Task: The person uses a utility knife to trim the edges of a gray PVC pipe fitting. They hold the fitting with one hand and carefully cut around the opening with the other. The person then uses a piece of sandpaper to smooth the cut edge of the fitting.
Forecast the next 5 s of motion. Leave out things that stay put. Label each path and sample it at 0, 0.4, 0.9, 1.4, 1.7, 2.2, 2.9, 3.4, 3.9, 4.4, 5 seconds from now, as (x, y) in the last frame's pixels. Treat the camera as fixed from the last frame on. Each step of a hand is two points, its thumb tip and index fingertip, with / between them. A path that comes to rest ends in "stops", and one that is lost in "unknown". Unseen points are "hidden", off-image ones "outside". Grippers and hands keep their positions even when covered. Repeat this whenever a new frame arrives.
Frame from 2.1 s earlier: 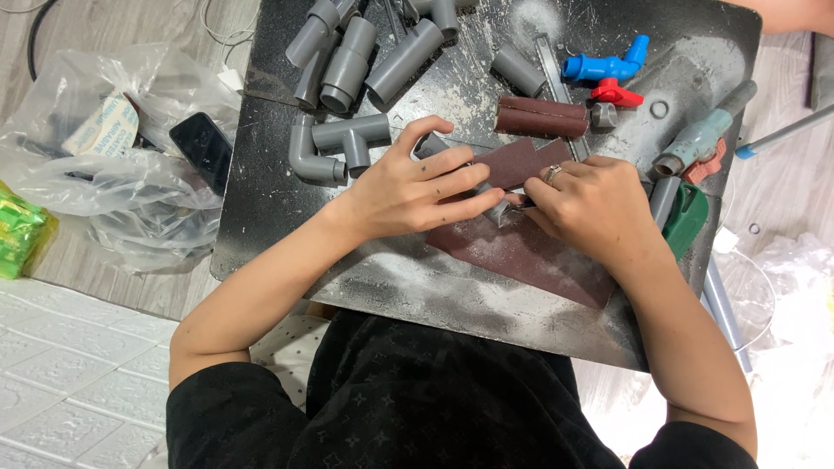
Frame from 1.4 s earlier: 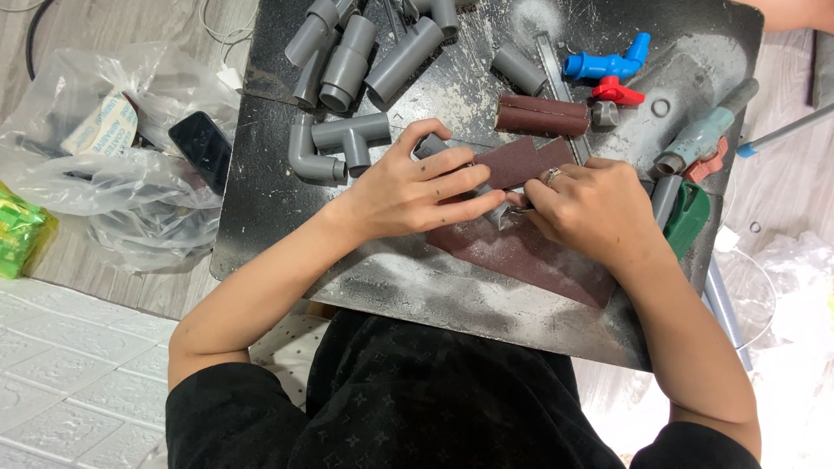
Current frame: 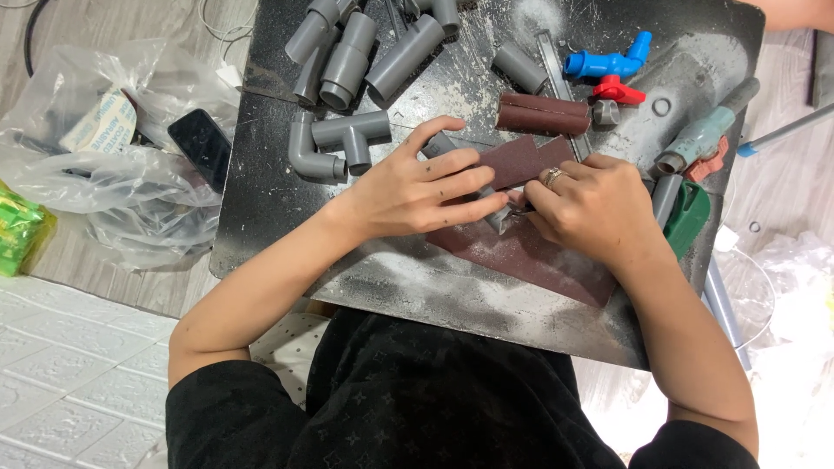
left hand: (488, 187)/(505, 193) (486, 187)/(506, 193) (487, 183)/(506, 192) (490, 188)/(505, 197) (488, 190)/(503, 196) (494, 190)/(500, 192) (483, 184)/(498, 167) (487, 187)/(502, 172) (492, 183)/(504, 183) (494, 191)/(504, 187) (492, 190)/(505, 190)
right hand: (532, 198)/(548, 196) (533, 201)/(547, 196) (533, 202)/(548, 199) (536, 199)/(553, 200) (538, 191)/(554, 198) (541, 186)/(552, 195) (547, 171)/(568, 187) (548, 174)/(566, 189) (544, 184)/(563, 194) (539, 192)/(557, 194) (534, 189)/(554, 193)

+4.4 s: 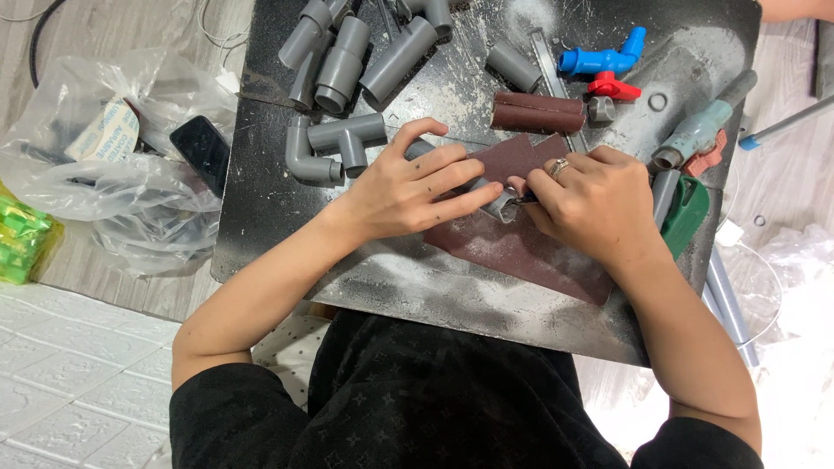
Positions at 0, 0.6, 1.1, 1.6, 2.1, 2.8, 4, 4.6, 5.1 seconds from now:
gray PVC pipe with angled cut end: (461, 179) (460, 179) (449, 157) (445, 158) (447, 154) (447, 155) (452, 166) stops
blue-handled flush cutters: (529, 197) (525, 199) (550, 196) (543, 195) (538, 202) (531, 192) stops
left hand: (485, 189)/(495, 185) (483, 188)/(496, 188) (463, 166)/(479, 152) (463, 167)/(478, 143) (460, 161)/(470, 137) (454, 161)/(470, 144) (462, 163)/(483, 158) stops
right hand: (534, 190)/(552, 191) (529, 186)/(549, 190) (541, 188)/(548, 164) (530, 194)/(543, 154) (512, 187)/(522, 141) (520, 187)/(518, 149) (522, 186)/(526, 166) stops

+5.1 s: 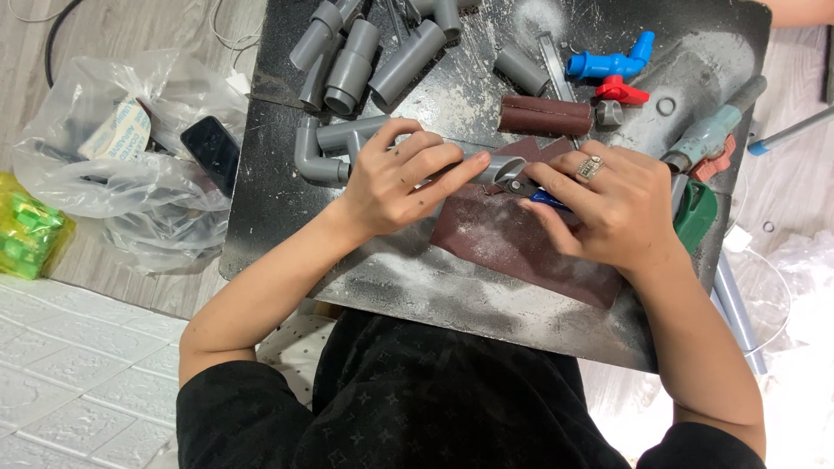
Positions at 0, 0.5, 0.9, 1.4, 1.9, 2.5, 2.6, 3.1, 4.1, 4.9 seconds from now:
gray PVC pipe with angled cut end: (459, 165) (460, 169) (461, 169) (461, 169) (457, 157) (461, 173) (461, 173) (465, 175) (440, 133) (446, 134)
blue-handled flush cutters: (541, 195) (542, 196) (542, 196) (543, 198) (534, 186) (555, 183) (550, 186) (548, 195) (509, 215) (509, 215)
left hand: (465, 164)/(486, 158) (468, 167)/(488, 160) (468, 168)/(489, 161) (467, 169)/(488, 162) (473, 170)/(484, 139) (478, 186)/(483, 161) (479, 186)/(485, 164) (479, 184)/(485, 166) (457, 140)/(464, 96) (460, 151)/(468, 109)
right hand: (527, 188)/(528, 169) (528, 190)/(530, 168) (528, 191)/(530, 170) (528, 192)/(532, 173) (528, 179)/(530, 150) (540, 166)/(551, 134) (534, 171)/(544, 138) (527, 181)/(534, 150) (535, 211)/(518, 204) (536, 414)/(545, 421)

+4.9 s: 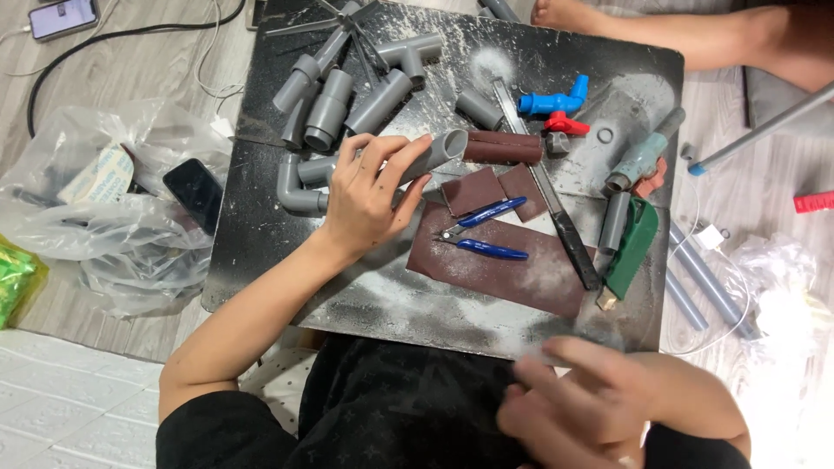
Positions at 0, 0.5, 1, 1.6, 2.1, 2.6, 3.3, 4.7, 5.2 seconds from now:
small folded maroon sandpaper piece: (473, 191) (473, 191) (473, 191) (473, 191) (473, 191) (473, 191) (473, 191) (473, 191) (452, 195)
right hand: (509, 403)/(518, 408) (460, 426)/(458, 432) (599, 382)/(560, 395) (409, 464)/(338, 394) (456, 457)/(452, 431) outside outside (479, 201)/(484, 198) (469, 203)/(468, 196)

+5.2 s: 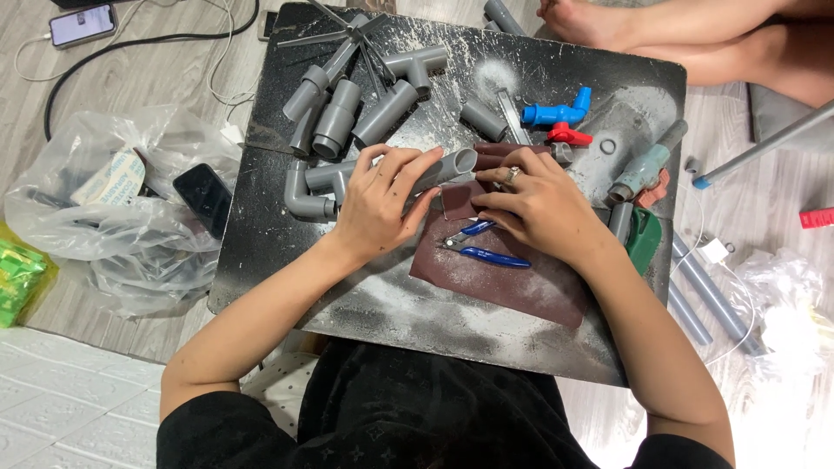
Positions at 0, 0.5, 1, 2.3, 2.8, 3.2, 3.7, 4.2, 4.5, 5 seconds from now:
gray PVC pipe with angled cut end: (424, 175) (424, 175) (422, 174) (437, 192) (436, 194) (438, 194) (435, 187) (434, 190) (437, 194) (433, 183)
small folded maroon sandpaper piece: (464, 201) (473, 189) (516, 159) (499, 208) (498, 208) (495, 213) (501, 195) (493, 203) (492, 204) (489, 191)
left hand: (439, 181)/(446, 145) (440, 183)/(447, 145) (436, 180)/(442, 144) (446, 195)/(464, 180) (448, 197)/(466, 181) (444, 197)/(464, 182) (443, 191)/(458, 168) (443, 191)/(458, 168) (434, 197)/(459, 179) (442, 188)/(451, 162)
right hand: (479, 210)/(479, 203) (479, 200)/(486, 187) (539, 146)/(528, 135) (494, 192)/(496, 168) (493, 195)/(506, 170) (482, 208)/(498, 179) (499, 196)/(496, 168) (479, 201)/(473, 188) (478, 207)/(470, 232) (495, 183)/(480, 173)

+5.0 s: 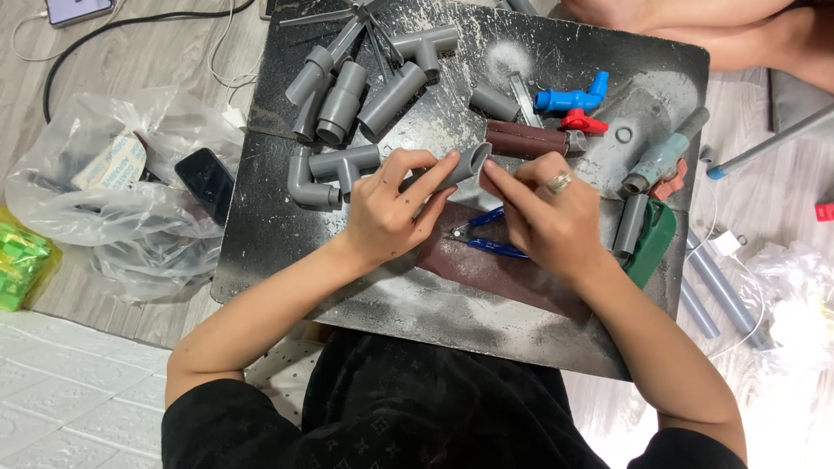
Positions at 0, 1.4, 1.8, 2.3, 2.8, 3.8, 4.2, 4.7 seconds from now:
gray PVC pipe with angled cut end: (439, 173) (432, 166) (434, 170) (442, 184) (441, 176) (455, 193) stops
small folded maroon sandpaper piece: (499, 184) (512, 189) (503, 197) (497, 205) (500, 209) stops
left hand: (448, 179)/(458, 151) (439, 170)/(451, 148) (442, 175)/(454, 152) (444, 183)/(469, 169) (438, 177)/(462, 159) (445, 195)/(478, 176) (450, 203)/(482, 184) (449, 201)/(479, 183)
right hand: (504, 175)/(488, 163) (512, 183)/(506, 187) (489, 206)/(500, 202) (486, 190)/(489, 187) (497, 188)/(500, 190) stops

